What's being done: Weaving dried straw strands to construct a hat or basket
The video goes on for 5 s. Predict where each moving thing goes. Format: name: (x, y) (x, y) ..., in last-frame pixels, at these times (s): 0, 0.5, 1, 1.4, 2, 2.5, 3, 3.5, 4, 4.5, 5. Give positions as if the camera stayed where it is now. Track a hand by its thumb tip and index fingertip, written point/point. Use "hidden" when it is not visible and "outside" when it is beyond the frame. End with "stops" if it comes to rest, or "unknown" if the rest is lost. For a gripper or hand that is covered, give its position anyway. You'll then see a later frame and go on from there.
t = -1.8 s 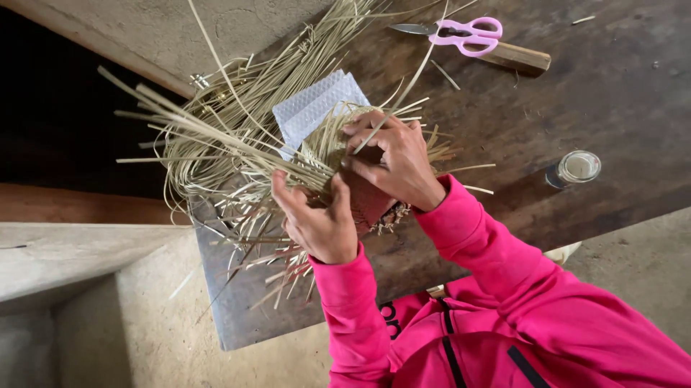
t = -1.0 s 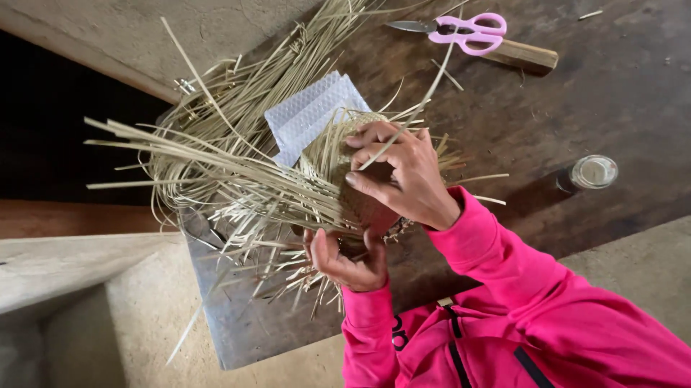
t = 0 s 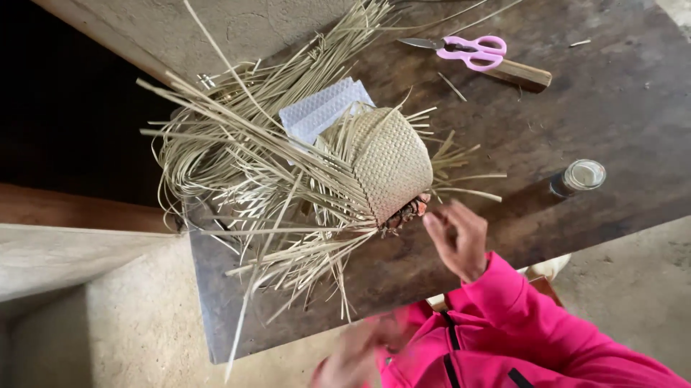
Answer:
partly woven straw basket: (376, 168) (364, 165) (365, 146) (385, 192) (401, 241) (426, 263) (422, 248) (419, 246) (408, 239) (412, 252) (408, 240)
left hand: (342, 310)/(340, 298) (296, 180)/(312, 166) (305, 225)/(312, 212) (314, 271)/(318, 260) (410, 357)/(403, 339) (443, 310)/(432, 276) (405, 262)/(401, 229) (417, 288)/(413, 253) (407, 292)/(402, 254) (394, 292)/(387, 248) (401, 288)/(399, 285)
right hand: (427, 212)/(426, 219) (403, 123)/(396, 107) (417, 137)/(399, 103) (433, 197)/(417, 152) (479, 253)/(434, 181) (402, 166)/(389, 162) (373, 98)/(362, 19) (493, 177)/(513, 187) (389, 140)/(376, 153) (535, 155)/(524, 153) (423, 287)/(414, 240)

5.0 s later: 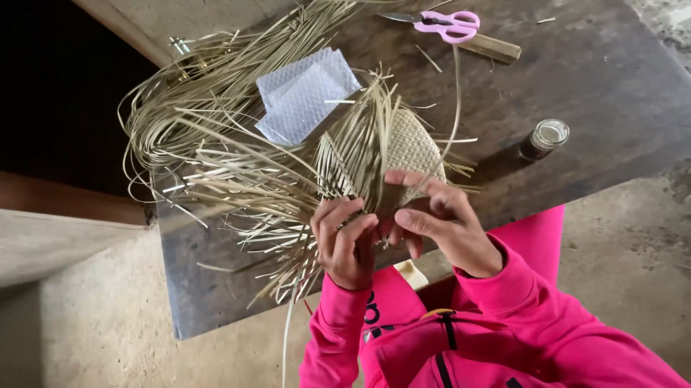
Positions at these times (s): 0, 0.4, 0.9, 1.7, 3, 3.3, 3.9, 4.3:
partly woven straw basket: (383, 167) (373, 167) (370, 162) (386, 169) (384, 167) (388, 165) (392, 158) (392, 159)
right hand: (399, 213)/(390, 172) (398, 190)/(400, 110) (410, 181)/(376, 175) (387, 236)/(403, 201) (408, 221)/(394, 223) (419, 213)/(397, 214) (414, 205)/(404, 211) (405, 207)/(399, 224)

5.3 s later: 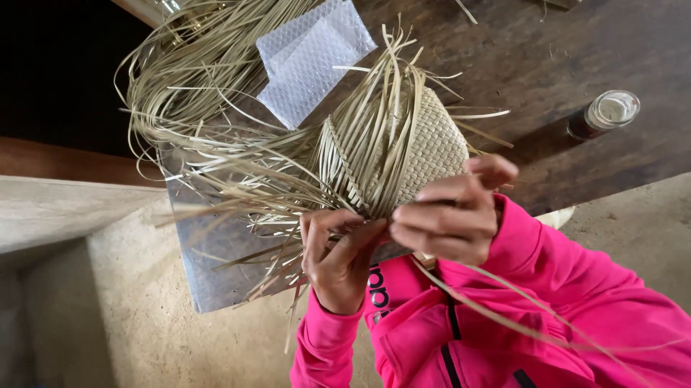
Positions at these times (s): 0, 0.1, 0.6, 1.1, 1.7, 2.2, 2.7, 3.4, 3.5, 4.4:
left hand: (382, 223)/(381, 226) (383, 226)/(383, 228) (377, 229)/(381, 227) (376, 221)/(368, 234) (369, 230)/(367, 232) (365, 230)/(371, 232) (373, 237)/(367, 231) (366, 219)/(379, 221) (380, 220)/(377, 224) (371, 229)/(377, 222)
right hand: (404, 234)/(396, 238) (403, 227)/(401, 227) (398, 228)/(397, 227) (400, 223)/(409, 231) (397, 220)/(408, 206) (414, 209)/(436, 180) (368, 218)/(388, 223) (409, 231)/(388, 223) (410, 229)/(387, 222) (397, 223)/(403, 220)

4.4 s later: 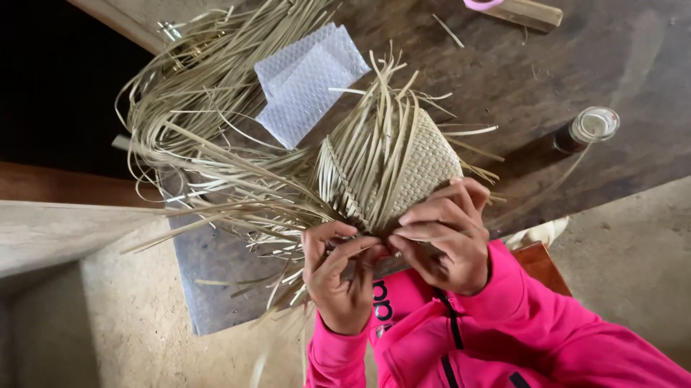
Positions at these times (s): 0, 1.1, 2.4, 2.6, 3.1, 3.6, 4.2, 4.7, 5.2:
partly woven straw basket: (389, 175) (379, 181) (368, 186) (372, 182) (377, 181) (386, 174) (388, 180) (383, 177) (389, 176)
left hand: (367, 244)/(372, 237) (368, 241)/(352, 268) (361, 240)/(352, 265) (363, 241)/(352, 258) (365, 240)/(365, 236) (364, 240)/(368, 233) (366, 233)/(375, 231) stops
right hand: (392, 237)/(397, 235) (378, 225)/(406, 199) (430, 235)/(382, 156) (385, 239)/(377, 203) (389, 232)/(392, 230) (386, 233)/(378, 229) (412, 237)/(395, 237) (384, 246)/(372, 234) (388, 230)/(395, 232)

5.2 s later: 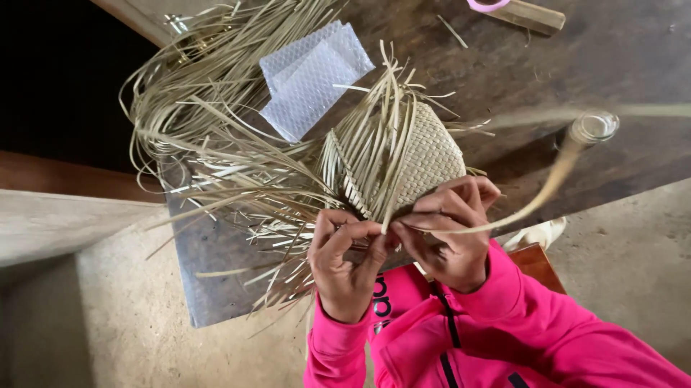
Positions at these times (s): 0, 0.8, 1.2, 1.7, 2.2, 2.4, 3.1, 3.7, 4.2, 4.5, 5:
partly woven straw basket: (394, 168) (392, 165) (382, 175) (380, 177) (376, 177) (376, 174) (377, 176) (379, 174) (385, 176) (388, 174) (394, 167)
left hand: (384, 234)/(379, 226) (368, 226)/(360, 235) (361, 227)/(348, 237) (366, 223)/(365, 220) (367, 224)/(363, 224) (366, 227)/(368, 218) (368, 226)/(363, 208) (365, 224)/(366, 213) (371, 226)/(372, 218) (366, 226)/(380, 214) (373, 225)/(381, 215)
right hand: (392, 222)/(399, 224) (396, 219)/(408, 230) (406, 189)/(433, 144) (402, 208)/(416, 178) (369, 192)/(386, 193) (383, 210)/(390, 210) (388, 180)/(409, 166) (418, 215)/(421, 199) (396, 232)/(498, 175) (484, 187)/(560, 125) (434, 226)/(432, 198)

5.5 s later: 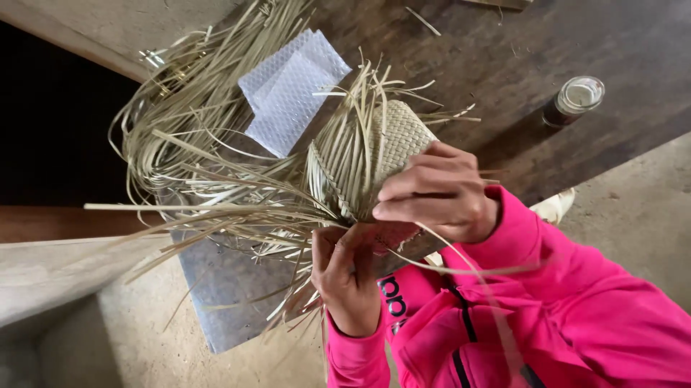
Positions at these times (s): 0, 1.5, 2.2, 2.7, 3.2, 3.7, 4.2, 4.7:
partly woven straw basket: (376, 170) (371, 171) (374, 187) (371, 184) (367, 182) (371, 179) stops
left hand: (365, 237)/(370, 225) (351, 231)/(351, 237) (352, 239)/(353, 251) (347, 236)/(351, 230) (345, 229)/(360, 223) (360, 229)/(358, 225) (361, 229)/(357, 226) (356, 225)/(350, 235)
right hand: (404, 209)/(378, 213) (381, 211)/(393, 219) (402, 142)/(399, 125) (385, 235)/(363, 216) (383, 237)/(376, 235) (375, 235)/(354, 232) (372, 212)/(384, 216) (371, 206)/(387, 201)

